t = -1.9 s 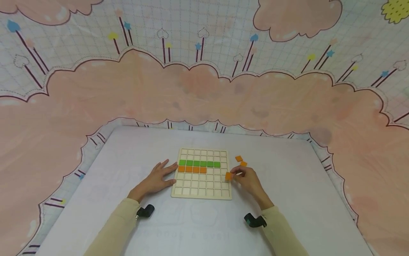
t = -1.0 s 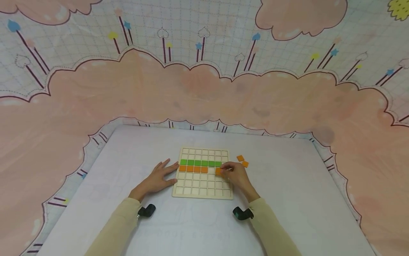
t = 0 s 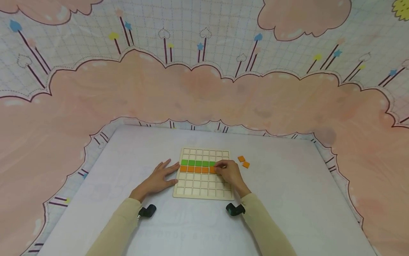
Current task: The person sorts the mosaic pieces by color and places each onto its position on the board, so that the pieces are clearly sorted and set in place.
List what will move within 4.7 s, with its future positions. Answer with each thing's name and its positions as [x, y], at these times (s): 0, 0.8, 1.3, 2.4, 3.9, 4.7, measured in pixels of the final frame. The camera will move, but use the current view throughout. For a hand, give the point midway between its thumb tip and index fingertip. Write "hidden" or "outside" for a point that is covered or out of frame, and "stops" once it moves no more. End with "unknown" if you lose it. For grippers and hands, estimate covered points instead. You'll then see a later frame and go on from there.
right hand: [211, 168] [210, 168] [213, 164] [232, 161] [244, 163] [245, 165]

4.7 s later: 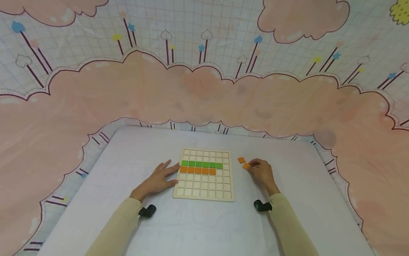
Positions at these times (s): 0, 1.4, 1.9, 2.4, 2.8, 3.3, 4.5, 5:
orange square tile: [246, 166] [241, 165] [234, 166] [227, 168] [223, 171] [220, 172] stops
right hand: [245, 166] [239, 164] [232, 166] [226, 167] [221, 168] [218, 169] [218, 169] [223, 164]

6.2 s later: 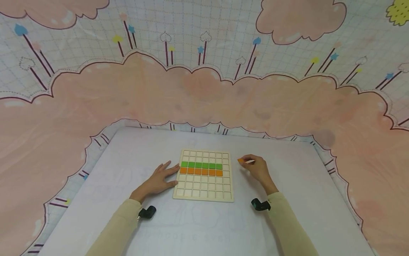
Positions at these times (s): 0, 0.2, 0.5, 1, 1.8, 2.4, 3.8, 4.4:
orange square tile: [241, 161] [241, 161] [241, 161] [241, 160] [241, 161] [242, 161] [236, 165] [230, 168]
right hand: [237, 161] [238, 161] [241, 160] [240, 159] [239, 161] [241, 162] [233, 164] [227, 167]

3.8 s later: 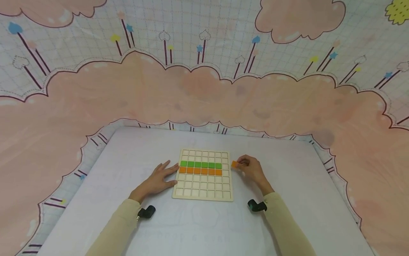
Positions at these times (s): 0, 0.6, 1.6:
orange square tile: [235, 164] [229, 167] [225, 172]
right hand: [233, 163] [227, 166] [222, 170]

